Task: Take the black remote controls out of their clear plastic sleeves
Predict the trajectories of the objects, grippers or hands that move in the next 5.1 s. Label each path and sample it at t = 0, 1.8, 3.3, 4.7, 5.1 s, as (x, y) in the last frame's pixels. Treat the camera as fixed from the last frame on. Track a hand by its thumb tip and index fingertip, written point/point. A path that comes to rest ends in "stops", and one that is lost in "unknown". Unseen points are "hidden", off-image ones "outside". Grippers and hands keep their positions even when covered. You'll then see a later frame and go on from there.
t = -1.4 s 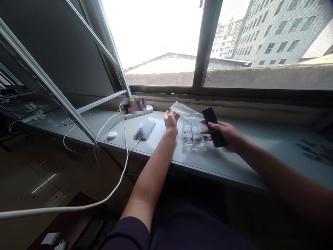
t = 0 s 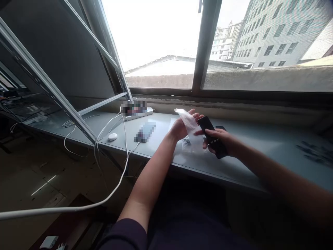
black remote control: (212, 137) (215, 130) (212, 126) (211, 129) (216, 127)
clear plastic sleeve: (190, 127) (190, 131) (167, 124) (165, 130) (165, 130)
left hand: (192, 112)/(196, 109) (200, 109)/(203, 112) (184, 116)/(178, 109) (191, 119)/(193, 118) (190, 119)/(192, 119)
right hand: (203, 130)/(196, 135) (212, 122)/(204, 124) (212, 122)/(205, 122) (212, 123)/(206, 122) (214, 122)/(208, 121)

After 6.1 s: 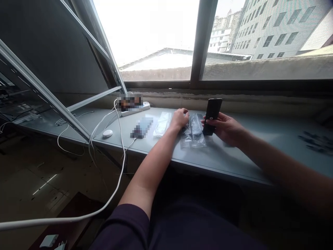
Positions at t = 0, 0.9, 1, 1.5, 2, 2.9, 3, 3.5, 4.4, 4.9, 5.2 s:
black remote control: (212, 117) (220, 123) (220, 124) (218, 130) stops
clear plastic sleeve: (162, 124) (162, 124) (162, 124) (162, 124) (162, 124) (162, 124) (162, 124) (162, 124) (161, 122) (162, 121) (170, 112)
left hand: (188, 113)/(190, 113) (188, 114)/(189, 113) (188, 114)/(189, 113) (187, 113)/(189, 113) (188, 114)/(189, 114) (172, 118)/(171, 116) (170, 118)/(170, 116) (169, 118)/(165, 107) (167, 120)/(167, 116) (167, 120)/(167, 117) (170, 111)/(170, 104)
right hand: (206, 122)/(209, 116) (209, 120)/(210, 108) (209, 121)/(210, 109) (208, 124)/(208, 119) (208, 125)/(210, 124) (206, 125)/(210, 119) (206, 125)/(209, 119) (206, 125)/(209, 114) (206, 125)/(207, 115) stops

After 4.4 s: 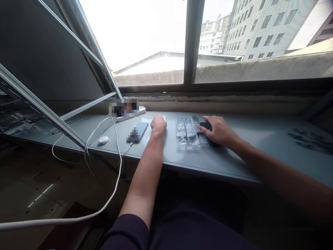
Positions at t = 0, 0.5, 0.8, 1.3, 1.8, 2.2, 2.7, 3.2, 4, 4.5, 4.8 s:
clear plastic sleeve: (154, 128) (155, 127) (161, 118) (192, 122) (196, 120) (184, 107) (180, 107) (178, 105) (184, 109) (180, 111) (176, 110)
left hand: (163, 124)/(163, 120) (162, 123)/(163, 120) (166, 114)/(165, 108) (190, 114)/(190, 115) (194, 126)/(197, 120) (186, 109)/(186, 102) (181, 102)/(182, 102) (180, 102)/(180, 101) (177, 103)/(177, 105) (188, 107)/(194, 111) (188, 112)/(191, 111)
right hand: (200, 127)/(201, 117) (200, 126)/(201, 118) (200, 126)/(201, 118) (193, 134)/(188, 130) (198, 125)/(194, 123) (197, 124)/(208, 99) (196, 127)/(190, 115) (194, 129)/(187, 127) (198, 123)/(202, 121) (203, 121)/(197, 120) (203, 120)/(196, 117)

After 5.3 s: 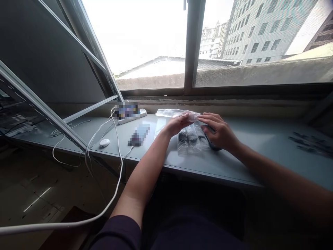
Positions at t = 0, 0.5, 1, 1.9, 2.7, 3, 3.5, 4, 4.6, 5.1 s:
clear plastic sleeve: (178, 115) (177, 114) (177, 114) (179, 116) (182, 117) (187, 120) (189, 117) (186, 118) stops
left hand: (188, 115)/(191, 113) (187, 115)/(191, 113) (189, 116)/(192, 113) (190, 116)/(192, 114) (190, 116)/(194, 115) (193, 118)/(198, 118) (187, 113)/(193, 114) (164, 111)/(174, 109) (167, 106)/(176, 107) unknown
right hand: (202, 127)/(194, 119) (200, 128)/(193, 120) (202, 127)/(196, 114) (200, 129)/(192, 122) (197, 133)/(191, 124) (196, 135)/(190, 129) (197, 133)/(191, 124) (195, 135)/(189, 127) (198, 131)/(189, 121) (197, 132)/(189, 125)

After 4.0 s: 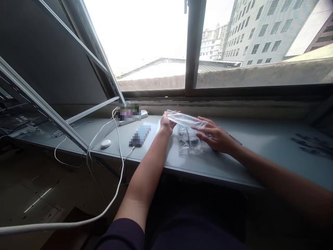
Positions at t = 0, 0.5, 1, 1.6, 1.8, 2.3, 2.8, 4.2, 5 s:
black remote control: (211, 139) (211, 139) (211, 139) (211, 139) (211, 139) (211, 139) (212, 139) (216, 132) (214, 129)
clear plastic sleeve: (187, 119) (187, 117) (186, 118) (175, 114) stops
right hand: (196, 136)/(190, 128) (199, 132)/(190, 122) (198, 133)/(190, 126) (199, 134)/(195, 131) (198, 136)/(195, 133) (198, 135)/(195, 133) (204, 132)/(203, 132) (206, 123)/(205, 122) (211, 119)/(203, 121)

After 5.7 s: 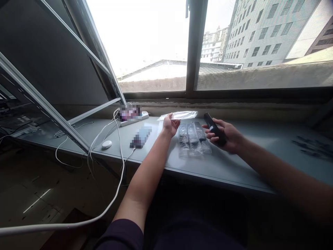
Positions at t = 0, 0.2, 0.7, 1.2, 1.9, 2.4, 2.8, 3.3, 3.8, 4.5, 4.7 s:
black remote control: (215, 129) (213, 129) (214, 124) (214, 123) (212, 124) (210, 125) (212, 123) (213, 125) (210, 125) (207, 123) (207, 120)
clear plastic sleeve: (178, 116) (179, 116) (178, 115) (178, 115) (178, 115) (178, 115) (178, 116) (177, 116) (176, 116) (172, 112) (172, 114)
left hand: (172, 114)/(174, 113) (172, 114)/(175, 113) (172, 114)/(175, 113) (172, 114)/(175, 113) (172, 114)/(174, 113) (172, 114)/(174, 114) (172, 114)/(174, 113) (171, 114)/(174, 113) (171, 113)/(173, 113) (170, 109)/(169, 107) (170, 110)/(170, 109)
right hand: (211, 121)/(204, 123) (211, 122)/(206, 123) (213, 119)/(206, 121) (214, 119)/(206, 119) (215, 119)/(206, 119) (213, 119)/(208, 120) (213, 119)/(205, 120) (213, 120)/(204, 119) (208, 122)/(206, 124) (205, 128)/(202, 116) (203, 127)/(203, 115)

